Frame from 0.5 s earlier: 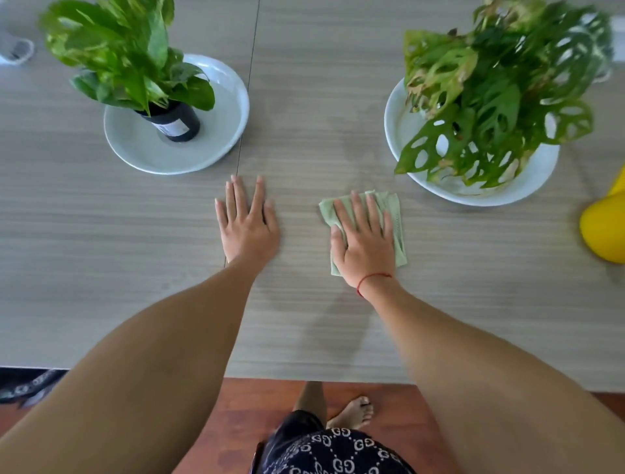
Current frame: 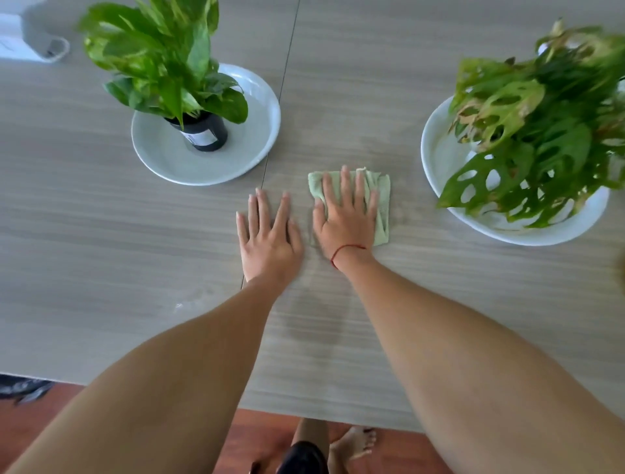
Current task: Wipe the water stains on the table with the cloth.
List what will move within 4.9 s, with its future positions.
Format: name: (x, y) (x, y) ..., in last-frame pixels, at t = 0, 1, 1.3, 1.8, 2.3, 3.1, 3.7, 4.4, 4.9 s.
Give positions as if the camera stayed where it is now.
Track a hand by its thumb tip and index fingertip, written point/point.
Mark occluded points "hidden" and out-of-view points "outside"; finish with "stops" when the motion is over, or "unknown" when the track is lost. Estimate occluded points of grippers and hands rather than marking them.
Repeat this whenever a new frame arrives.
light green cloth: (352, 206) (282, 245) (333, 233) (306, 178) (316, 160) (385, 195) (382, 189) (377, 156) (353, 169)
left hand: (288, 222)/(282, 193) (207, 237)/(197, 211) (219, 218)/(195, 202) (222, 216)/(192, 197) (221, 215)/(190, 195) (299, 172)/(295, 151) (301, 167)/(295, 144) (300, 165)/(294, 145) (294, 167)/(287, 146)
right hand: (321, 202)/(329, 178) (254, 253)/(249, 229) (306, 232)/(304, 207) (277, 181)/(276, 157) (289, 156)/(291, 133) (361, 183)/(370, 161) (359, 181)/(366, 160) (352, 146)/(363, 125) (328, 167)/(328, 144)

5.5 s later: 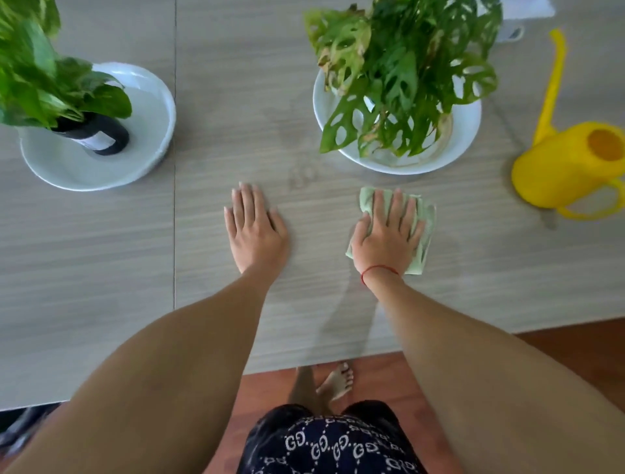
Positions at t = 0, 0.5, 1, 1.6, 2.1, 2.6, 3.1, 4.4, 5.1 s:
light green cloth: (394, 230) (403, 237) (347, 205) (387, 245) (439, 225) (491, 250) (465, 192) (228, 273) (206, 284)
left hand: (269, 210)/(251, 188) (279, 210)/(250, 185) (274, 209)/(250, 183) (281, 206)/(254, 184) (347, 201)/(322, 175) (366, 189)/(335, 167) (365, 188)/(336, 165) (131, 280)/(119, 254) (87, 293)/(86, 274)
right hand: (368, 218)/(379, 196) (377, 232)/(378, 207) (321, 197)/(330, 173) (366, 242)/(367, 219) (413, 209)/(431, 188) (471, 229)/(486, 212) (441, 176)/(461, 157) (196, 279)/(198, 248) (170, 277)/(187, 248)

